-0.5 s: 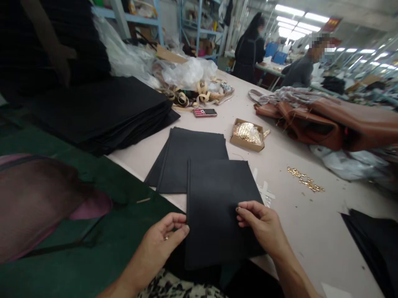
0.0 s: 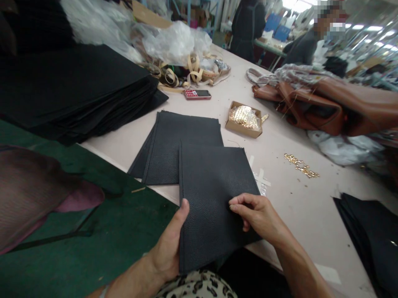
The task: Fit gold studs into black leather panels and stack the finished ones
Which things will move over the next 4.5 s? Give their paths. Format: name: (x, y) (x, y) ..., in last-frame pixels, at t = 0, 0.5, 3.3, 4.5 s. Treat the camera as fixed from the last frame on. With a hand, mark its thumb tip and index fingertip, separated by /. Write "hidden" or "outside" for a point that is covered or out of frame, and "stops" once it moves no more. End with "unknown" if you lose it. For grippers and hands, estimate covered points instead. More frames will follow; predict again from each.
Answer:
black leather panel: (216, 203) (217, 208) (221, 197) (243, 190)
left hand: (193, 204)/(218, 211) (191, 194)/(219, 204) (250, 229)/(252, 207) (253, 236)/(253, 215)
right hand: (230, 205)/(230, 207) (228, 206)/(229, 210) (301, 166)/(295, 167) (262, 200)/(259, 200)

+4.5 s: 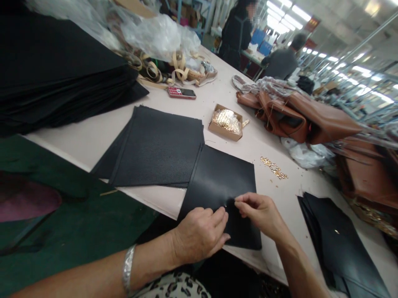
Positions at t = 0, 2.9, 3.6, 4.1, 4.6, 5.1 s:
black leather panel: (224, 192) (333, 245) stops
small gold stud: hidden (240, 235) (220, 224) (212, 223) (199, 224) hidden
left hand: (227, 237)/(228, 216) (235, 242)/(249, 219) (224, 226)/(218, 194) (217, 222)/(213, 193) (201, 222)/(203, 193) (152, 201)/(162, 189)
right hand: (238, 201)/(235, 202) (396, 246)/(397, 237) (226, 230)/(216, 225) (218, 225)/(213, 218) (201, 218)/(192, 219) (185, 157)/(178, 158)

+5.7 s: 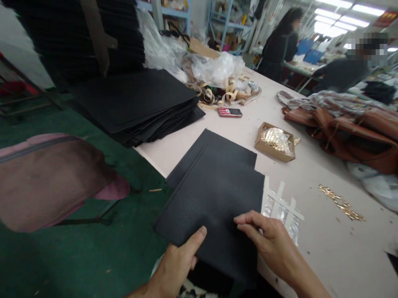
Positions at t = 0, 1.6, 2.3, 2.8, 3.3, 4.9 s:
black leather panel: (215, 211) hidden hidden (293, 231) (292, 222) (285, 239)

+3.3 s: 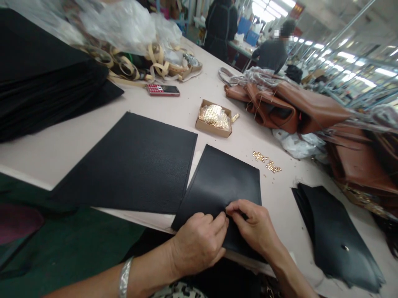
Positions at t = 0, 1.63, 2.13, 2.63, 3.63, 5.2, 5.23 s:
black leather panel: (224, 195) (224, 211) (286, 228) (285, 225) (282, 217) hidden hidden
black leather panel: (137, 166) (137, 166) (137, 166) (137, 166) (137, 166) (144, 205) (145, 205)
small gold stud: hidden (218, 221) (265, 226) hidden hidden hidden hidden
small gold stud: hidden hidden hidden (222, 249) hidden (132, 207) (133, 207)
right hand: (232, 210)/(227, 214) (241, 191)/(246, 169) (330, 211)/(317, 211) unknown

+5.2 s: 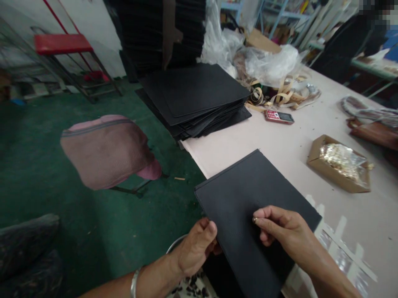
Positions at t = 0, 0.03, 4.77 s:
black leather panel: (255, 219) (256, 220) outside
small gold stud: (255, 219) (255, 220) outside
right hand: (254, 217)/(254, 221) (254, 217)/(254, 221) outside

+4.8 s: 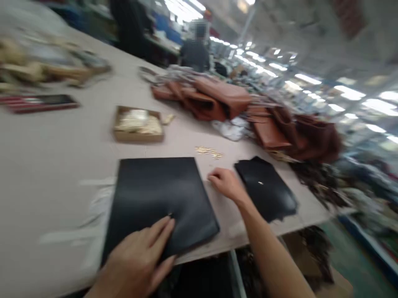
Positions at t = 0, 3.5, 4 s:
black leather panel: (160, 205) (271, 186) (248, 210)
small gold stud: (170, 215) (274, 192) hidden
right hand: (203, 182)/(203, 183) (241, 178)/(239, 169) (139, 270)/(112, 267)

